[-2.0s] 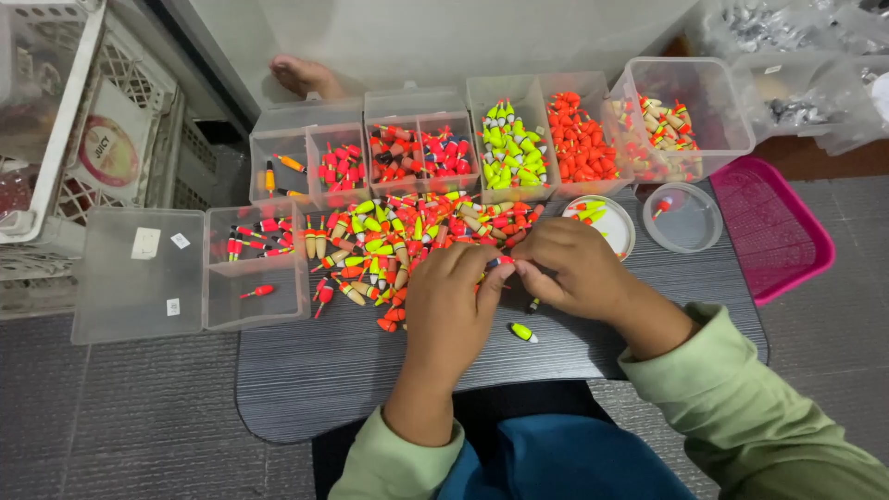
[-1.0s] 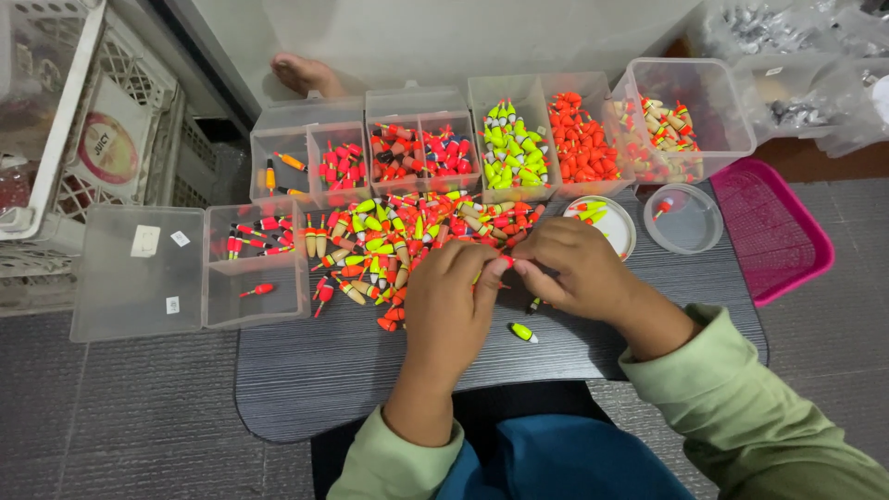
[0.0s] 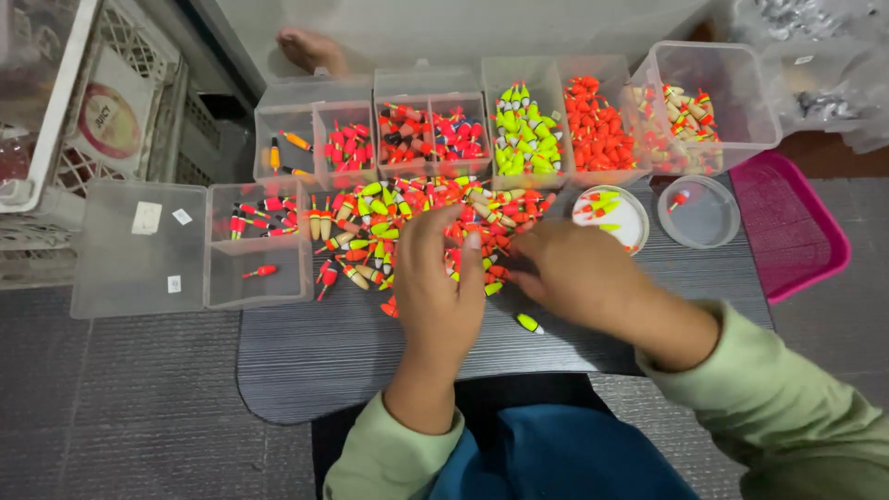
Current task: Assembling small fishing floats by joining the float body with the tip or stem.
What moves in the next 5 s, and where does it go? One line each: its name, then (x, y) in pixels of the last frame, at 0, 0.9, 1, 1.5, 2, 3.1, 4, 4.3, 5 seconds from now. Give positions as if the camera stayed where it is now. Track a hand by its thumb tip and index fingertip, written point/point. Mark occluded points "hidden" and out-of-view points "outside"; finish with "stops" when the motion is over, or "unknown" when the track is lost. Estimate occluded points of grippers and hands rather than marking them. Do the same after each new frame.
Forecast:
orange float: hidden (502, 266) (504, 264) (514, 259) (508, 270) (517, 248) hidden hidden hidden
left hand: (472, 235)/(458, 204) (523, 258)/(506, 253) (518, 254)/(501, 248) (520, 255)/(507, 257) (499, 271)/(497, 272) (522, 257)/(514, 245) (508, 261)/(500, 227) (508, 261)/(502, 232) (526, 273)/(515, 251)
right hand: (521, 278)/(520, 255) (516, 273)/(516, 265) (519, 274)/(519, 269) (527, 266)/(518, 265) (523, 282)/(517, 281) (538, 255)/(530, 248) (568, 217)/(571, 203) (523, 258)/(527, 245) (534, 269)/(529, 260)

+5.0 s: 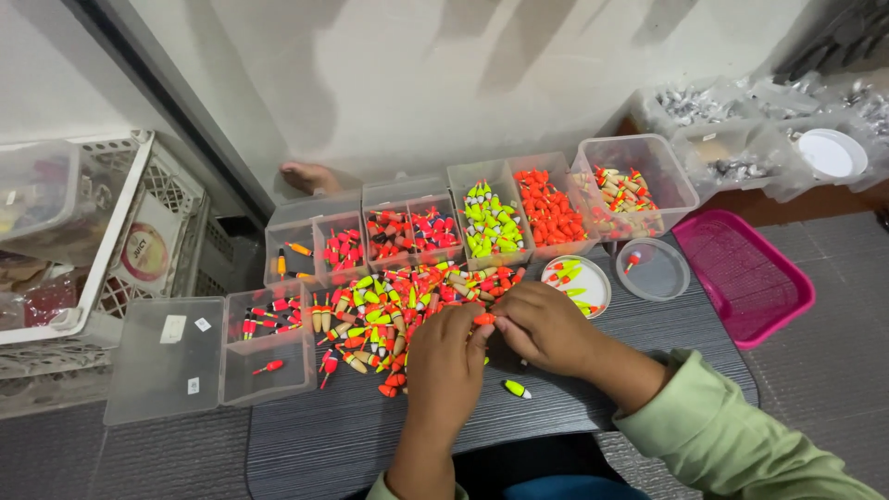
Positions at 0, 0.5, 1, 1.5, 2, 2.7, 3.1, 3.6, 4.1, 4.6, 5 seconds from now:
red float with white band: (549, 357) (549, 357) (549, 357) (549, 357) (549, 357) (549, 357) (549, 357) (549, 357) (549, 357) (525, 342) (500, 327)
left hand: (492, 329)/(481, 311) (492, 327)/(485, 306) (485, 324)/(477, 310) (479, 325)/(474, 324) (486, 326)/(481, 309) (488, 326)/(481, 308) (489, 325)/(486, 303) (486, 323)/(482, 314) (480, 320)/(465, 293) (502, 337)/(496, 313) (491, 338)/(489, 331)
right hand: (501, 326)/(496, 319) (503, 325)/(498, 319) (500, 327)/(495, 316) (497, 330)/(495, 322) (502, 325)/(495, 314) (504, 323)/(497, 314) (504, 321)/(499, 312) (502, 324)/(499, 316) (572, 264)/(572, 252) (537, 355)/(537, 344) (511, 337)/(504, 319)

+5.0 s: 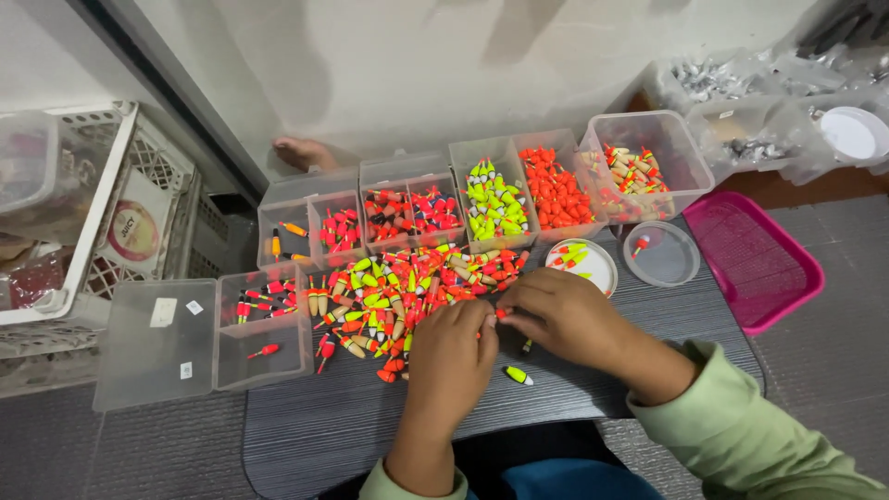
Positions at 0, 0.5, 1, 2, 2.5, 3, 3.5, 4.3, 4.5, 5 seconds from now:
red float with white band: (501, 314) (495, 309) (498, 313) (497, 310) (494, 308) (481, 303) hidden hidden hidden hidden
small black and yellow float: (526, 346) (526, 346) (526, 346) (526, 346) (526, 346) (526, 346) (526, 346) (668, 246) (668, 250) (659, 261)
red float with stem: (562, 315) (562, 315) (562, 315) (562, 315) (562, 315) (562, 315) (562, 315) (562, 315) (562, 315) (544, 319)
left hand: (491, 324)/(489, 316) (485, 318)/(482, 316) (489, 321)/(488, 314) (488, 320)/(486, 313) (486, 317)/(484, 312) (475, 314)/(475, 306) (452, 291)/(444, 273) (467, 307)/(464, 296) (469, 307)/(467, 292) (481, 317)/(480, 302)
right hand: (511, 323)/(505, 305) (506, 329)/(500, 290) (510, 320)/(514, 310) (511, 315)/(511, 305) (505, 319)/(506, 298) (504, 309)/(497, 296) (501, 280)/(496, 256) (673, 251)/(682, 245) (662, 256)/(675, 249) (561, 333)/(568, 324)

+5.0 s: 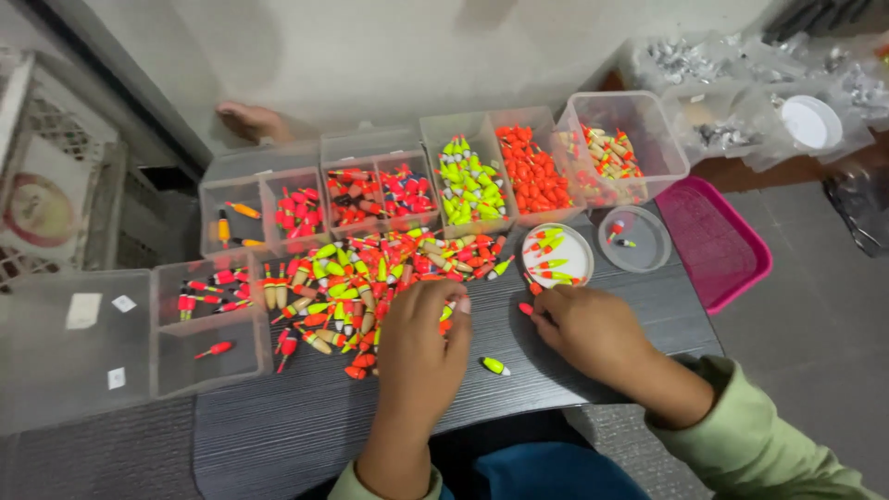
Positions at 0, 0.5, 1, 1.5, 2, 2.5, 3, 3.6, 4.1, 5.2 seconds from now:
red float with stem: (526, 310) (504, 310) (476, 309) (469, 311) (463, 309) (374, 311) (283, 314) (229, 379) stops
left hand: (464, 309)/(462, 293) (470, 314)/(468, 318) (472, 315)/(475, 294) (477, 310)/(469, 296) (472, 312)/(469, 299) (473, 308)/(473, 297) (293, 315)/(280, 303) (472, 306)/(452, 299) (466, 311)/(465, 289) (467, 302)/(464, 285)
right hand: (540, 320)/(546, 311) (487, 320)/(484, 304) (491, 311)/(486, 303) (489, 308)/(484, 304) (487, 305)/(479, 300) (477, 307)/(476, 298) (481, 320)/(481, 303) (478, 308)/(471, 294) (477, 305)/(480, 302) (478, 296)/(472, 288)

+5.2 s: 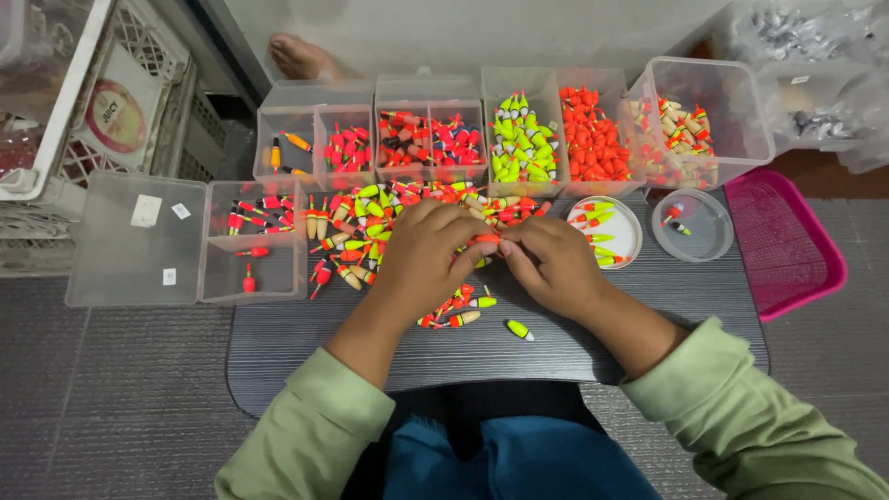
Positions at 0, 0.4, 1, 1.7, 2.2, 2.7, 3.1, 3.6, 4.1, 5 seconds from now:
left hand: (492, 248)/(491, 231) (491, 249)/(491, 231) (481, 234)/(486, 194) (483, 237)/(490, 215) (494, 247)/(490, 235) (499, 253)/(487, 229) (497, 249)/(486, 240) (501, 258)/(497, 237) (495, 253)/(496, 234) (497, 251)/(490, 236)
right hand: (504, 245)/(499, 237) (504, 245)/(497, 238) (582, 172)/(583, 177) (521, 238)/(521, 213) (505, 245)/(503, 233) (506, 244)/(507, 236) (508, 248)/(506, 238) (507, 250)/(507, 242) (508, 248)/(505, 241) (507, 244)/(503, 235)

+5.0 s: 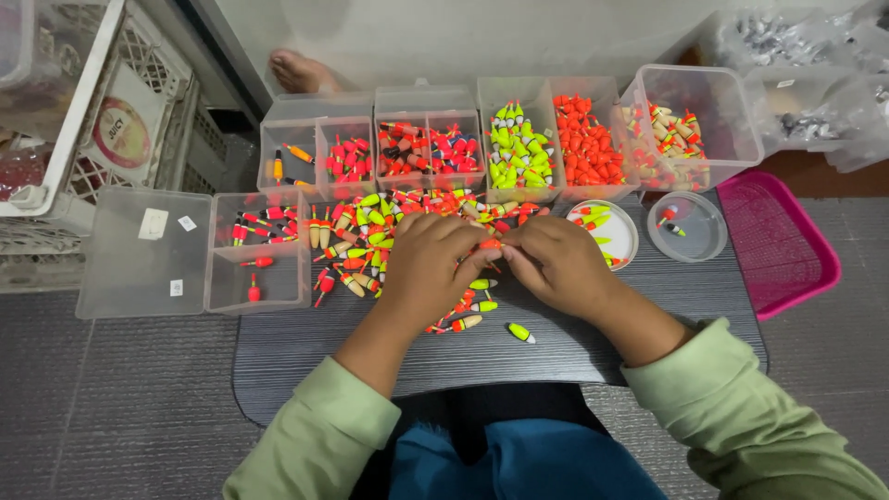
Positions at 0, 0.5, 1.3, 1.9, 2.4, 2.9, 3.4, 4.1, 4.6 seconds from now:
left hand: (496, 256)/(489, 241) (497, 256)/(498, 227) (485, 243)/(489, 219) (486, 250)/(485, 244) (483, 246)/(482, 246) (481, 245)/(482, 242) stops
right hand: (506, 249)/(501, 240) (508, 248)/(500, 238) (531, 258)/(528, 233) (505, 248)/(500, 233) (505, 260)/(511, 222) (516, 247)/(515, 229) (511, 257)/(516, 223) (513, 252)/(517, 230) (514, 249)/(511, 224)

